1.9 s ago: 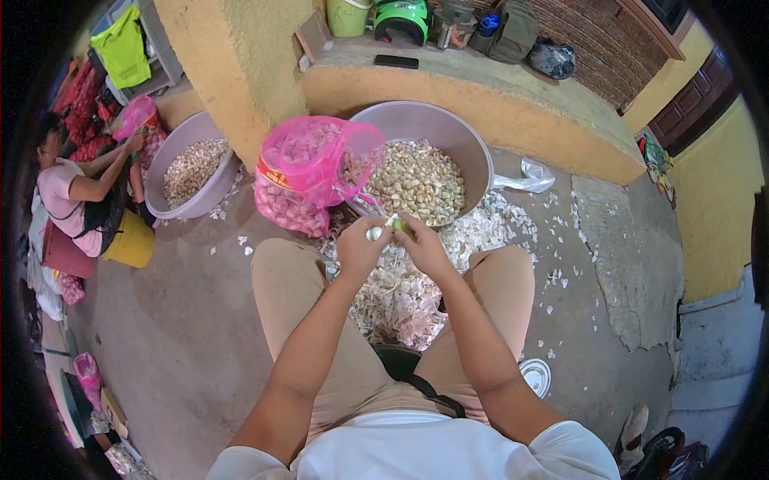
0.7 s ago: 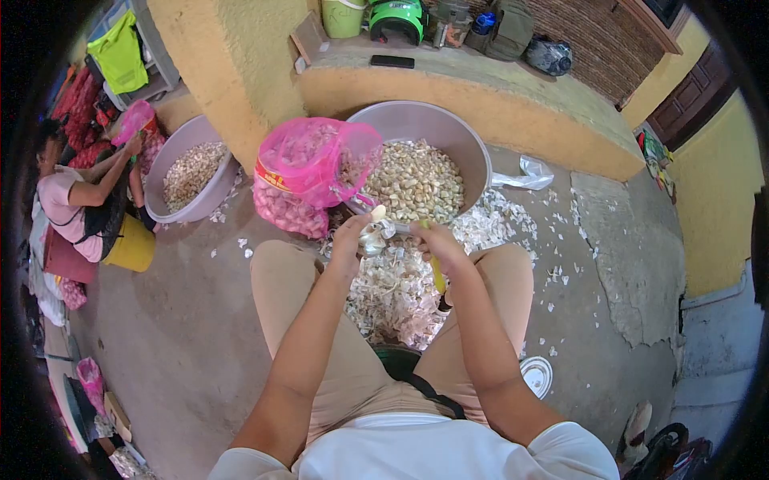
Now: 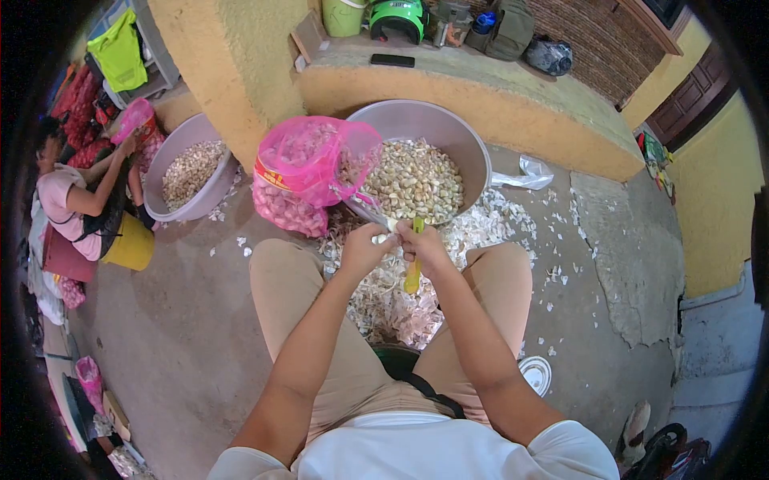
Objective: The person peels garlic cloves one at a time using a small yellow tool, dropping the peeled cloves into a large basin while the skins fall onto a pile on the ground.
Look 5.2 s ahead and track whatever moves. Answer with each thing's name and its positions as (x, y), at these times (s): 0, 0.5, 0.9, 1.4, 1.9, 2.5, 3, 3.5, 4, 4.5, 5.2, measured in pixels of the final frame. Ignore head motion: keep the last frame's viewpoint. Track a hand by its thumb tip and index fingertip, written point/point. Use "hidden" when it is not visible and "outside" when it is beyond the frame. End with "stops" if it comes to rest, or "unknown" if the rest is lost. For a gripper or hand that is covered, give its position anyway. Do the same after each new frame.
yellow-green utility knife: (415, 256) (419, 260) (428, 256) (430, 247) (424, 245) (414, 236) (430, 246) (427, 247) (400, 234) (412, 239) (415, 254)
handful of garlic cloves: (379, 240) (360, 229) (365, 240) (370, 239) (375, 238) (374, 238) (359, 228) (377, 243) (374, 230) (380, 235) (381, 235)
garlic clove: hidden hidden hidden hidden hidden hidden hidden hidden (384, 224) (390, 227) (400, 222)
left hand: (392, 240)/(385, 234) (374, 226)/(370, 224) (381, 239)/(374, 241) (387, 237)/(381, 240) (391, 240)/(386, 234) (387, 238)/(383, 231) (371, 225)/(369, 224) (368, 216)/(381, 225) (380, 219)/(381, 219) stops
right hand: (398, 224)/(399, 231) (399, 231)/(399, 237) (402, 239)/(404, 237) (405, 238)/(408, 226) (398, 241)/(401, 227) (399, 240)/(401, 228) (405, 233)/(408, 229) (413, 206)/(411, 214) (381, 240)/(393, 233) (400, 221)/(402, 232) (409, 216)/(404, 224)

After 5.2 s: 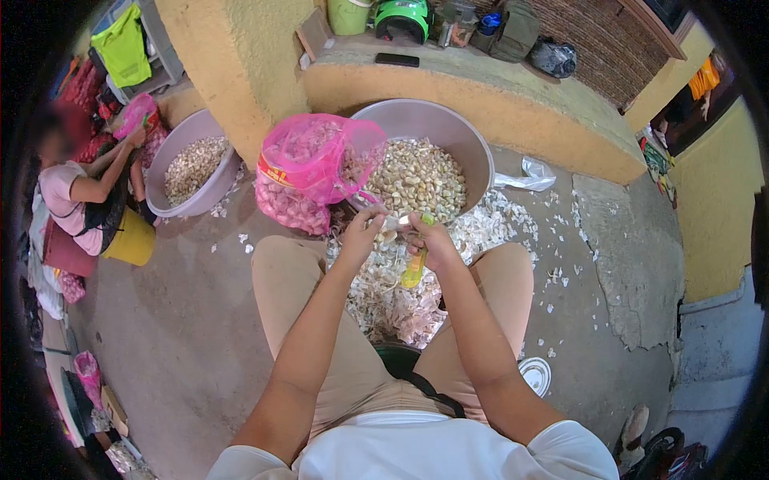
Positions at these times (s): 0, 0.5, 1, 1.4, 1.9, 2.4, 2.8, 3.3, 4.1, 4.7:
yellow-green utility knife: (418, 253) (437, 241) (412, 248) (413, 249) (412, 248) (418, 248) (425, 254) stops
left hand: (382, 216)/(384, 214) (370, 214)/(373, 209) (379, 217)/(374, 210) (380, 217)/(378, 212) (393, 249)/(377, 215) (393, 246)/(385, 216) (392, 244)/(380, 214) (393, 244)/(382, 213) (391, 239)/(388, 230) (389, 233)/(384, 230)
right hand: (413, 214)/(408, 222) (429, 203)/(427, 206) (381, 234)/(400, 238) (387, 235)/(397, 239) (379, 241)/(394, 235) (392, 236)/(403, 238) (403, 233)/(403, 236) (400, 231)/(401, 234) (406, 231)/(406, 223) (400, 237)/(398, 228)

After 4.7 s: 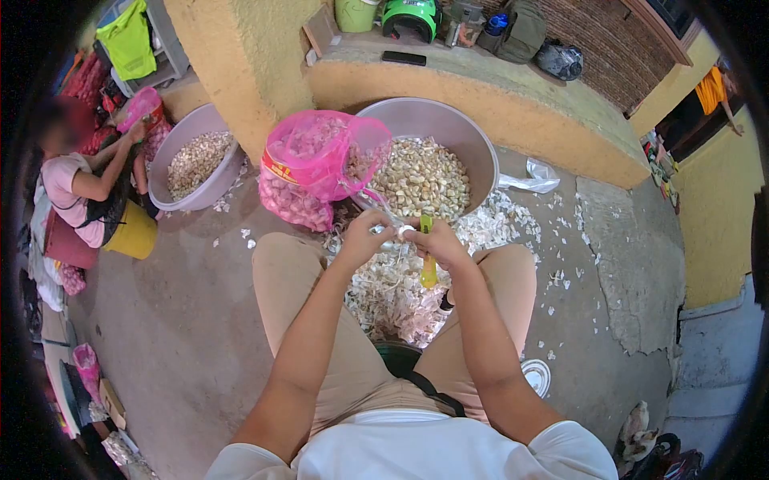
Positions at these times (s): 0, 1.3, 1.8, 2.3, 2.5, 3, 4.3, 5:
yellow-green utility knife: (428, 251) (424, 254) (412, 255) (416, 272) (421, 251) (425, 254) (423, 254) (409, 295)
handful of garlic cloves: (377, 230) (384, 241) (379, 241) (383, 240) (384, 233) (377, 226) hidden (392, 261)
left hand: (394, 231)/(388, 228) (380, 218)/(387, 224) (386, 227)/(385, 227) (383, 224)/(384, 225) (387, 222)/(386, 221) (392, 228)/(388, 219) (401, 233)/(394, 241) (397, 239)/(400, 247)
right hand: (405, 236)/(403, 227) (397, 230)/(404, 226) (386, 239)/(394, 234) (400, 237)/(397, 232) (403, 224)/(402, 222) (410, 221)/(404, 219) (406, 223)/(407, 225) (427, 242)/(416, 252)

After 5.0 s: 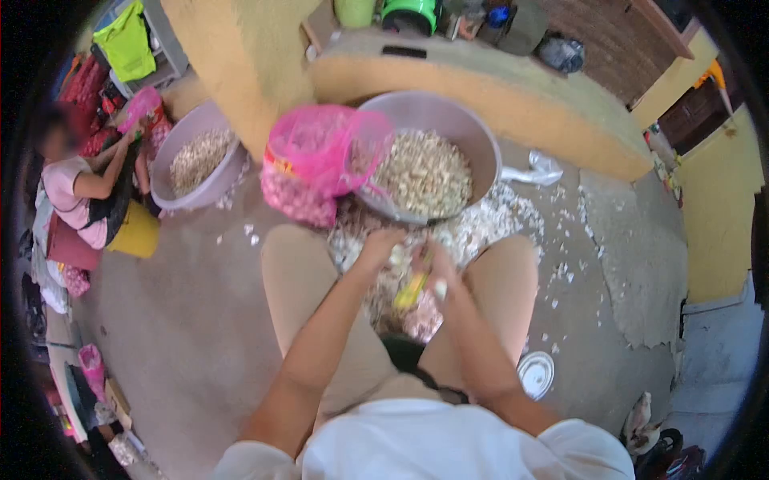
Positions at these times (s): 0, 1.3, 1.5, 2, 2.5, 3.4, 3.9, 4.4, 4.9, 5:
yellow-green utility knife: (412, 288) (443, 376) (456, 332) (444, 213) (446, 215) (429, 214) (433, 213) (443, 208) (435, 212) (436, 210)
handful of garlic cloves: (395, 254) (390, 236) (391, 243) (412, 250) (405, 250) hidden hidden (397, 238) stops
left hand: (400, 232)/(403, 240) (383, 219)/(396, 222) (393, 220)/(396, 232) (422, 232)/(424, 231) (416, 231)/(420, 233) (411, 220)/(417, 228) (409, 217)/(418, 225) (404, 216)/(405, 221) (413, 223)/(409, 223) (411, 222)/(408, 221)
right hand: (430, 234)/(419, 245) (435, 372)/(423, 369) (456, 324)/(434, 329) (447, 202)/(422, 202) (446, 203)/(429, 197) (413, 231)/(412, 220) (413, 233)/(415, 219) (420, 222)/(423, 218) stops

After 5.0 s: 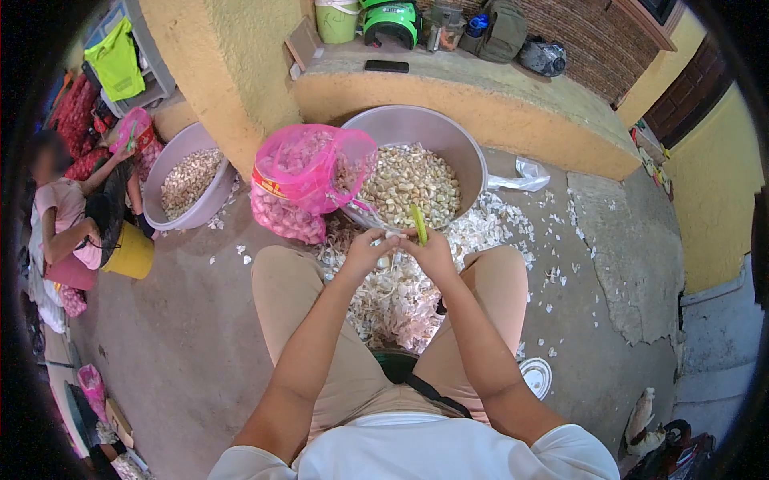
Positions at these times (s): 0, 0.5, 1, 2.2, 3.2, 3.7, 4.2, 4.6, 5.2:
yellow-green utility knife: (419, 226) (408, 235) (413, 226) (405, 240) (404, 244) (407, 248) (417, 243) (409, 250) (414, 246)
left hand: (396, 238)/(393, 238) (394, 242)/(395, 244) (397, 242)/(395, 239) (382, 225)/(390, 234) (384, 227)/(390, 238) (382, 226)/(387, 239) (391, 240)/(394, 246) (382, 231)/(387, 237) (377, 223)/(387, 226)
right hand: (401, 241)/(406, 235) (399, 243)/(404, 242) (400, 232)/(404, 244) (387, 243)/(401, 244) (387, 243)/(408, 248) (389, 247)/(408, 244) (398, 244)/(412, 249) (392, 255)/(410, 252) (409, 251)/(413, 238)

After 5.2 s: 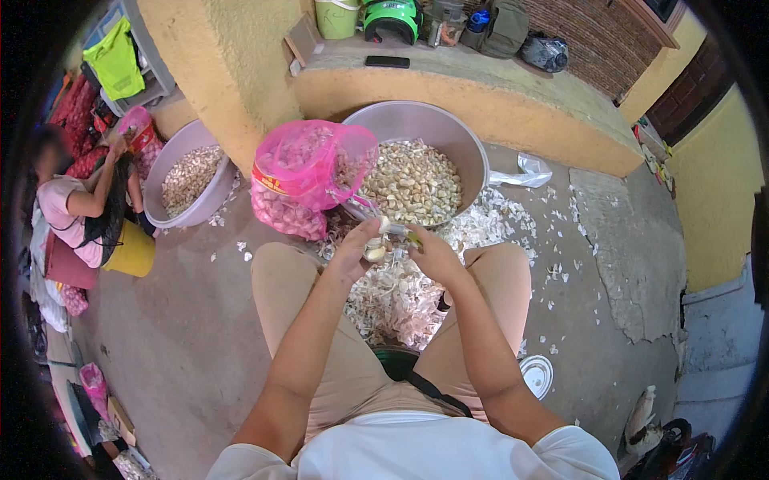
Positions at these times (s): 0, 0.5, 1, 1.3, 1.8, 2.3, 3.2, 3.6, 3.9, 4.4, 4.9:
handful of garlic cloves: (375, 250) (376, 248) (369, 235) (370, 235) (370, 237) (378, 261) (374, 252) (381, 262) (374, 239) (369, 237) (366, 235)
garlic clove: (383, 224) (389, 227) (387, 226) (389, 227) (391, 229) (394, 239) (386, 227) (392, 236) (398, 233) stops
left hand: (376, 219)/(387, 223) (386, 226)/(387, 223) (389, 230)/(388, 222) (391, 232)/(389, 225) (393, 236)/(389, 229) (384, 229)/(395, 239) (374, 223)/(382, 228) (383, 227)/(397, 239) (392, 234)/(387, 233) (387, 233)/(384, 233) (380, 231)/(375, 229)
right hand: (410, 247)/(413, 234) (400, 243)/(418, 238) (397, 236)/(417, 241) (396, 238)/(416, 242) (400, 236)/(414, 244) (397, 244)/(409, 246) (389, 249)/(405, 248) (396, 244)/(402, 235) (399, 241)/(408, 242) (396, 240)/(398, 232) (397, 233)/(399, 229)

